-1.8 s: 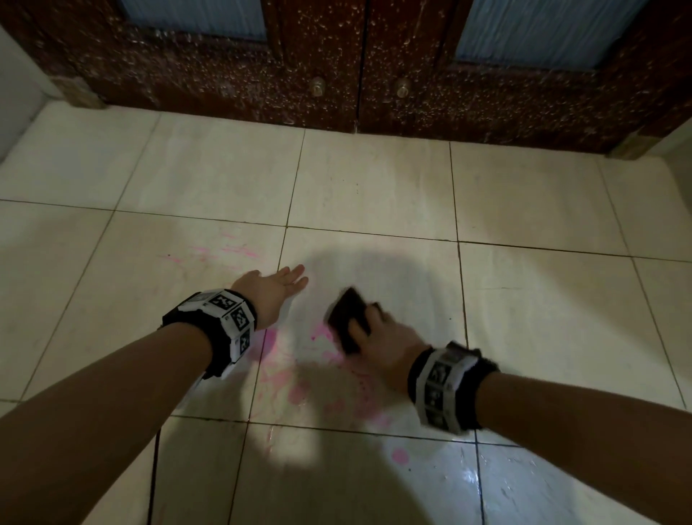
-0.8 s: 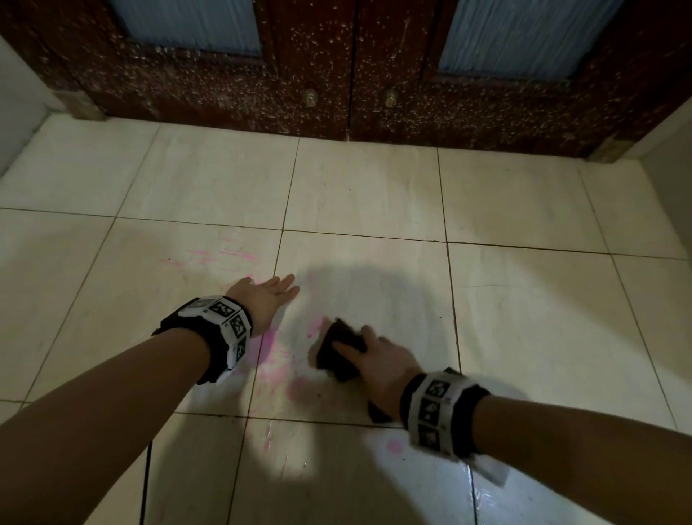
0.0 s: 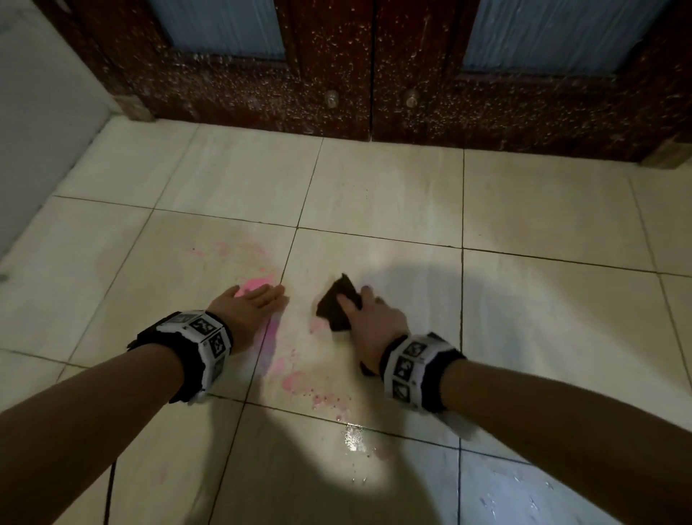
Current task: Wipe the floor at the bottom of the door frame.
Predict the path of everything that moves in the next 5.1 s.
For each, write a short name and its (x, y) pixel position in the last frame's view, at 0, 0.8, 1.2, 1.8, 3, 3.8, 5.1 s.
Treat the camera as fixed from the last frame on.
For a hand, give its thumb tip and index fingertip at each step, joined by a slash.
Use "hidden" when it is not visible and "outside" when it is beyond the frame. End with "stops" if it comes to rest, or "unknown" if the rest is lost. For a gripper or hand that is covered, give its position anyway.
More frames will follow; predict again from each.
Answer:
dark cleaning cloth: (339, 304) (310, 308) (262, 363) (291, 262) (290, 229) (264, 214) (154, 300)
left hand: (244, 320)/(288, 290) (220, 283)/(256, 252) (232, 286)/(267, 264) (173, 280)/(203, 248) (170, 308)/(193, 245) (171, 307)/(170, 246) (126, 305)/(149, 247)
right hand: (358, 337)/(345, 289) (302, 329)/(310, 302) (269, 393)/(268, 346) (304, 283)/(311, 246) (296, 250)/(303, 219) (267, 236)/(272, 211) (176, 304)/(159, 281)

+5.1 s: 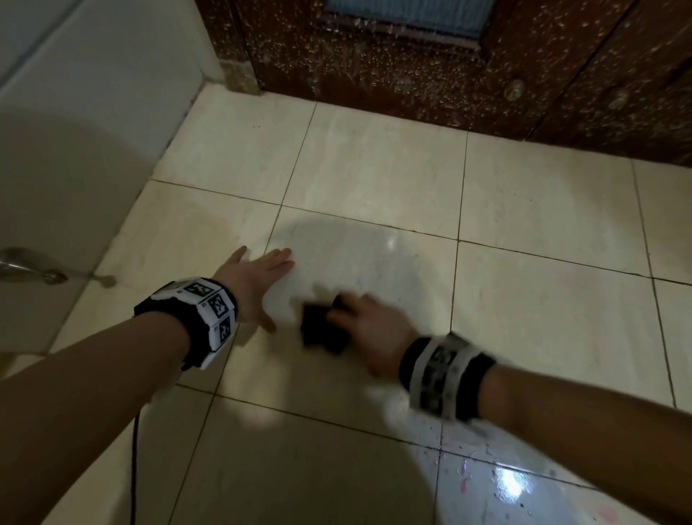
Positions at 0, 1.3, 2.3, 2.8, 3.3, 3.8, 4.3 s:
dark cleaning cloth: (325, 327) (342, 423) (316, 296) (314, 246) (247, 327) (282, 351) (273, 263)
left hand: (279, 327)/(293, 256) (281, 370)/(303, 290) (227, 336)/(253, 259) (223, 321)/(249, 257) (201, 263)/(229, 232) (266, 399)/(287, 361) (258, 270)/(273, 242)
right hand: (354, 333)/(325, 303) (376, 438)/(348, 409) (322, 316)/(331, 285) (325, 272)/(322, 230) (255, 353)/(233, 318) (363, 319)/(329, 284) (332, 318)/(315, 270)

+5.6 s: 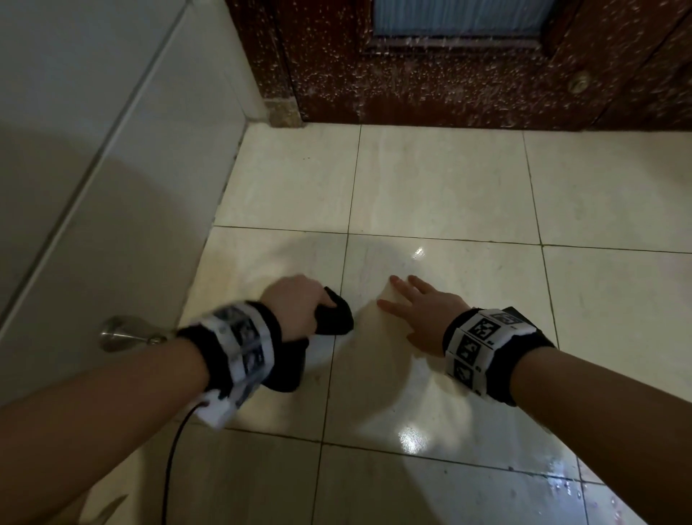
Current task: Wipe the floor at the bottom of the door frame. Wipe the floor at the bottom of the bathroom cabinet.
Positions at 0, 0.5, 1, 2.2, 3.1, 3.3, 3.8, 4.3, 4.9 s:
dark cleaning cloth: (322, 323) (290, 212) (342, 309) (349, 377) (417, 463) (315, 355) (374, 367) (410, 449) (376, 440)
left hand: (312, 309)/(336, 293) (290, 231)/(290, 204) (348, 326)/(377, 293) (320, 401)/(344, 350) (379, 485)/(413, 428) (288, 394)/(307, 327) (350, 394)/(374, 351) (370, 467)/(375, 383) outside/(304, 450)
right hand: (413, 336)/(375, 296) (416, 337)/(380, 297) (428, 322)/(395, 292) (455, 337)/(434, 310) (477, 349)/(450, 332) (485, 347)/(460, 322) (475, 347)/(448, 323) (399, 426)/(377, 385) (392, 457)/(371, 410)

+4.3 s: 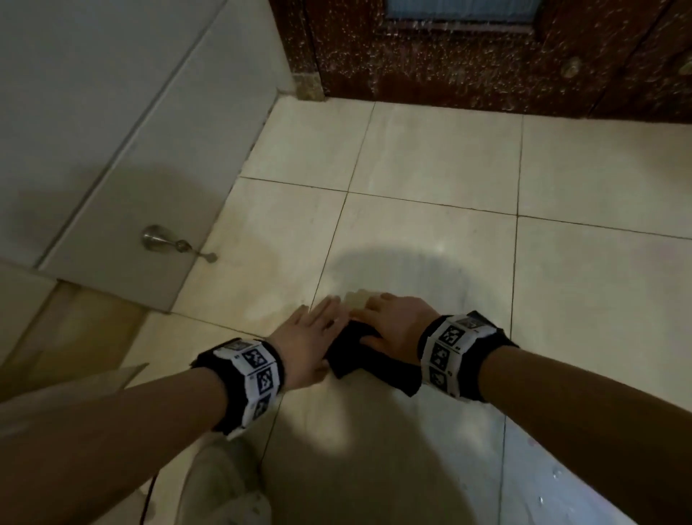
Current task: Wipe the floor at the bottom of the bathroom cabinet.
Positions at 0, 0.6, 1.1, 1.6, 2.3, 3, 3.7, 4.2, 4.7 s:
dark cleaning cloth: (362, 355) (340, 351) (321, 409) (376, 433) (224, 337) (167, 329) (141, 369) (137, 336) (129, 401)
left hand: (330, 366)/(345, 306) (278, 404)/(281, 347) (268, 377)/(287, 327) (351, 427)/(386, 397) (199, 359)/(201, 330) (145, 349)/(156, 316) (88, 431)/(96, 381) (63, 436)/(68, 386) (67, 438)/(75, 387)
right hand: (354, 333)/(345, 306) (349, 364)/(340, 329) (325, 424)/(324, 377) (410, 428)/(408, 391) (352, 429)/(344, 395) (311, 418)/(302, 386) (169, 379)/(127, 361) (145, 354)/(146, 324) (135, 411)/(127, 380)

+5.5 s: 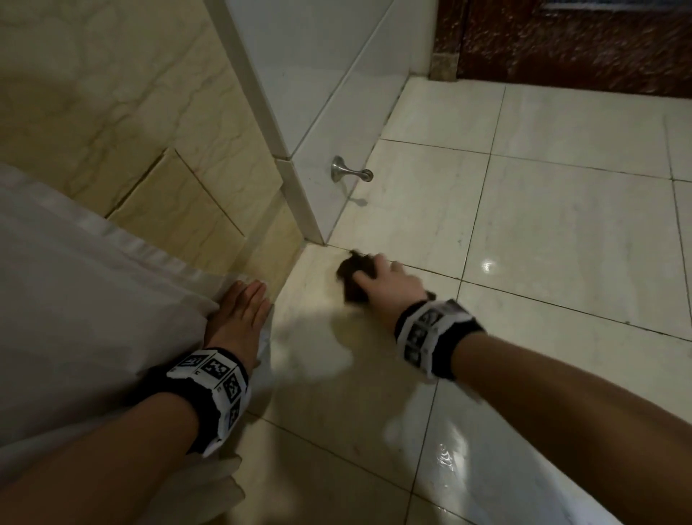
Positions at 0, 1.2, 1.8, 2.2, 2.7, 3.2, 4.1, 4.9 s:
dark cleaning cloth: (358, 277) (380, 375) (420, 299) (395, 451) (456, 440) (503, 409) (536, 396) (573, 359)
left hand: (262, 345)/(268, 290) (263, 358)/(276, 293) (263, 362)/(279, 298) (288, 357)/(305, 291) (388, 340)/(399, 298) (429, 492)/(488, 425) (505, 420)/(542, 392) (545, 370)/(574, 343)
right hand: (358, 298)/(354, 273) (396, 408)/(379, 376) (440, 328)/(417, 290) (466, 523)/(422, 476) (522, 456)/(454, 412) (620, 416)/(580, 354) (658, 421)/(611, 355) outside/(661, 354)

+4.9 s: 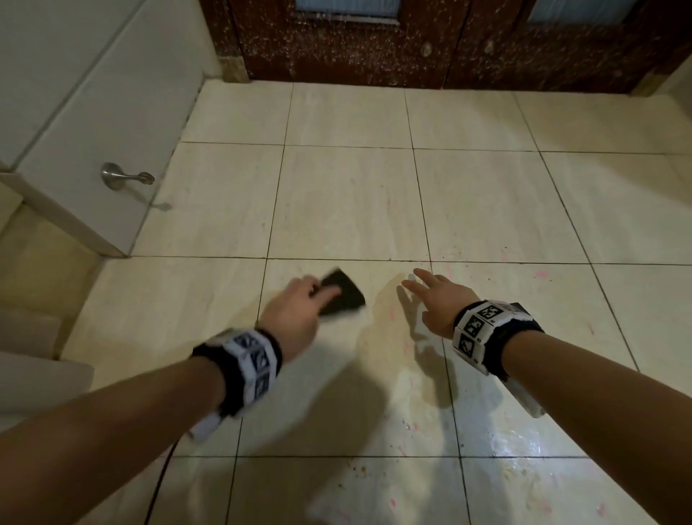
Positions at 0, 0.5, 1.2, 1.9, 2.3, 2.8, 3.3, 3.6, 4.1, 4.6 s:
dark cleaning cloth: (338, 296) (376, 387) (389, 373) (354, 273) (446, 427) (366, 251) (452, 365) (442, 414) (441, 408) (477, 298)
left hand: (319, 310)/(339, 284) (353, 407)/(395, 386) (378, 398)/(393, 374) (353, 303)/(361, 269) (413, 459)/(439, 446) (362, 263)/(365, 234) (446, 410)/(466, 368) (410, 355)/(424, 326) (377, 348)/(375, 323) (380, 341)/(380, 324)
right hand: (427, 307)/(402, 275) (437, 303)/(415, 271) (448, 301)/(426, 273) (465, 308)/(447, 281) (474, 298)/(453, 271) (484, 302)/(464, 273) (513, 316)/(494, 288) (448, 357)/(464, 353) (440, 407)/(452, 368) (484, 303)/(482, 274)

